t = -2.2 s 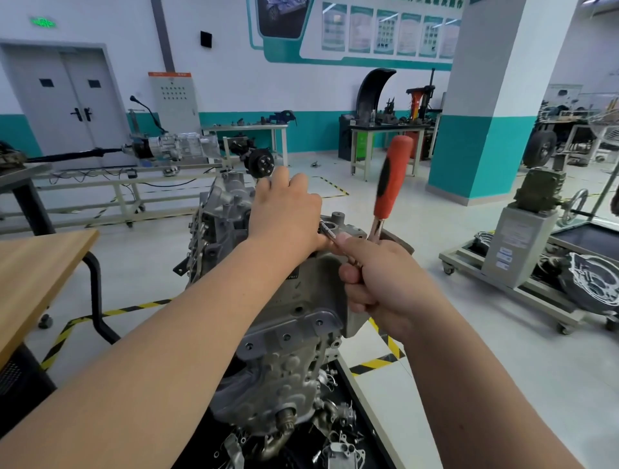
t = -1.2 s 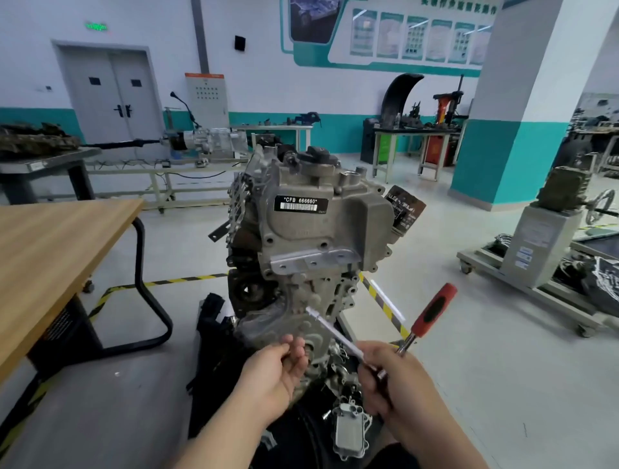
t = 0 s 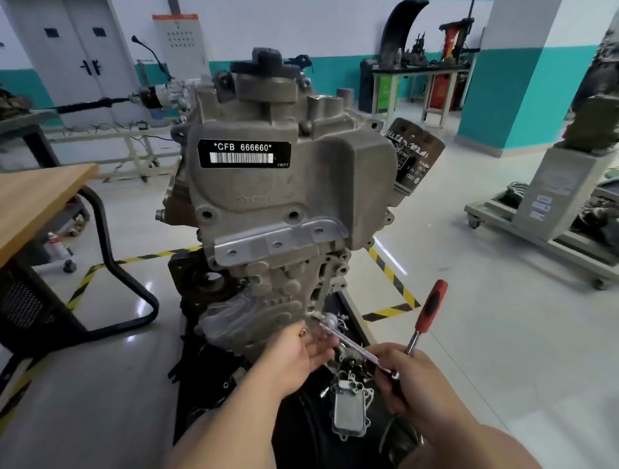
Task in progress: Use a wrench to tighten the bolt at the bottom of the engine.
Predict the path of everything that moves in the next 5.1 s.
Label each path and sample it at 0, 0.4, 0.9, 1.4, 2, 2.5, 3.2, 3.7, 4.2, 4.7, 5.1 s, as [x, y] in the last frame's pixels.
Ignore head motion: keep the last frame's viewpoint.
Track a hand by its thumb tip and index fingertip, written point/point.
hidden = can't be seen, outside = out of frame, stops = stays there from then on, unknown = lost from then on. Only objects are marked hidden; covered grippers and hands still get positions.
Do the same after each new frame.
red-handled ratchet wrench: [420, 327] [418, 336] [417, 341] [425, 341] [404, 350] [411, 360] [397, 348] [390, 349] [395, 347] [380, 337] [360, 365]
steel socket extension bar: [352, 345] [350, 349] [351, 347] [357, 342] [339, 333] [342, 335] [338, 327] [335, 323] [334, 323] [337, 322] [342, 328]
left hand: [306, 320]/[326, 324] [313, 308]/[323, 311] [323, 302]/[330, 302] [329, 300]/[340, 302] [323, 294]/[337, 301] [326, 295]/[337, 305] [332, 304]/[349, 318] [338, 311]/[356, 326] [337, 312]/[348, 325] stops
right hand: [379, 365]/[358, 361] [377, 369]/[357, 362] [378, 370]/[359, 363] [379, 366]/[362, 355] [349, 361]/[332, 352] [353, 369]/[335, 356] [340, 344]/[329, 345] [350, 339]/[339, 354] [347, 338]/[333, 362] [347, 334]/[340, 338] [353, 337]/[344, 351]

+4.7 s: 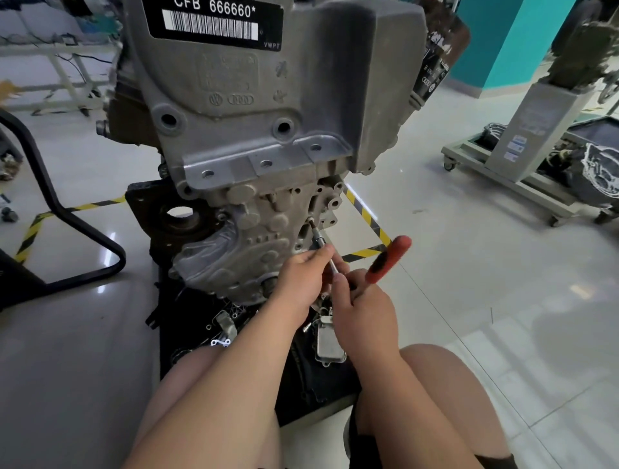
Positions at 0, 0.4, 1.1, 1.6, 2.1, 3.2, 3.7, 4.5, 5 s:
red-handled ratchet wrench: [374, 272] [354, 300] [396, 281] [389, 285] [383, 291] [357, 300] [372, 274] [394, 282] [395, 283]
left hand: [332, 247]/[346, 264] [329, 247]/[342, 262] [331, 248]/[348, 260] [332, 249]/[345, 262] [330, 249]/[346, 262] [310, 225]/[330, 232] [310, 220]/[323, 226] stops
right hand: [341, 271]/[332, 275] [346, 274]/[338, 288] [354, 275]/[337, 279] [350, 277]/[329, 273] [350, 277]/[335, 281] [337, 279]/[332, 287] [338, 278]/[337, 289] [343, 279]/[337, 300] [337, 282]/[326, 303]

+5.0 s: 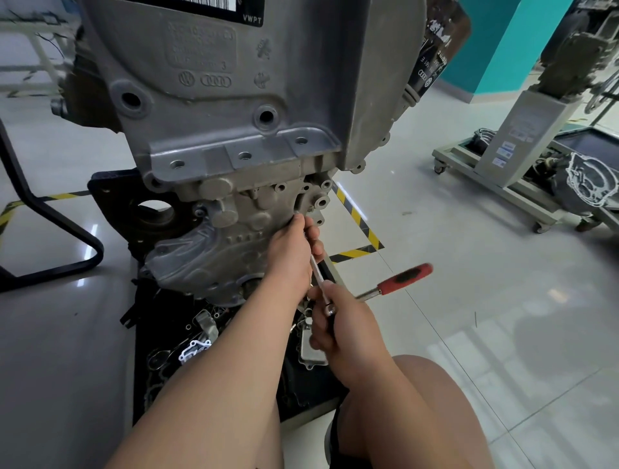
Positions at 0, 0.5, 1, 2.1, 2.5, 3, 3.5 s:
red-handled ratchet wrench: [383, 288] [379, 299] [375, 296] hidden hidden outside outside
steel socket extension bar: [316, 271] [321, 274] [311, 310] outside outside outside outside
left hand: [299, 215]/[309, 224] [299, 215]/[312, 223] [280, 242]/[301, 264] outside unknown
right hand: [322, 285]/[310, 307] [329, 288]/[319, 301] [322, 309]/[315, 332] unknown

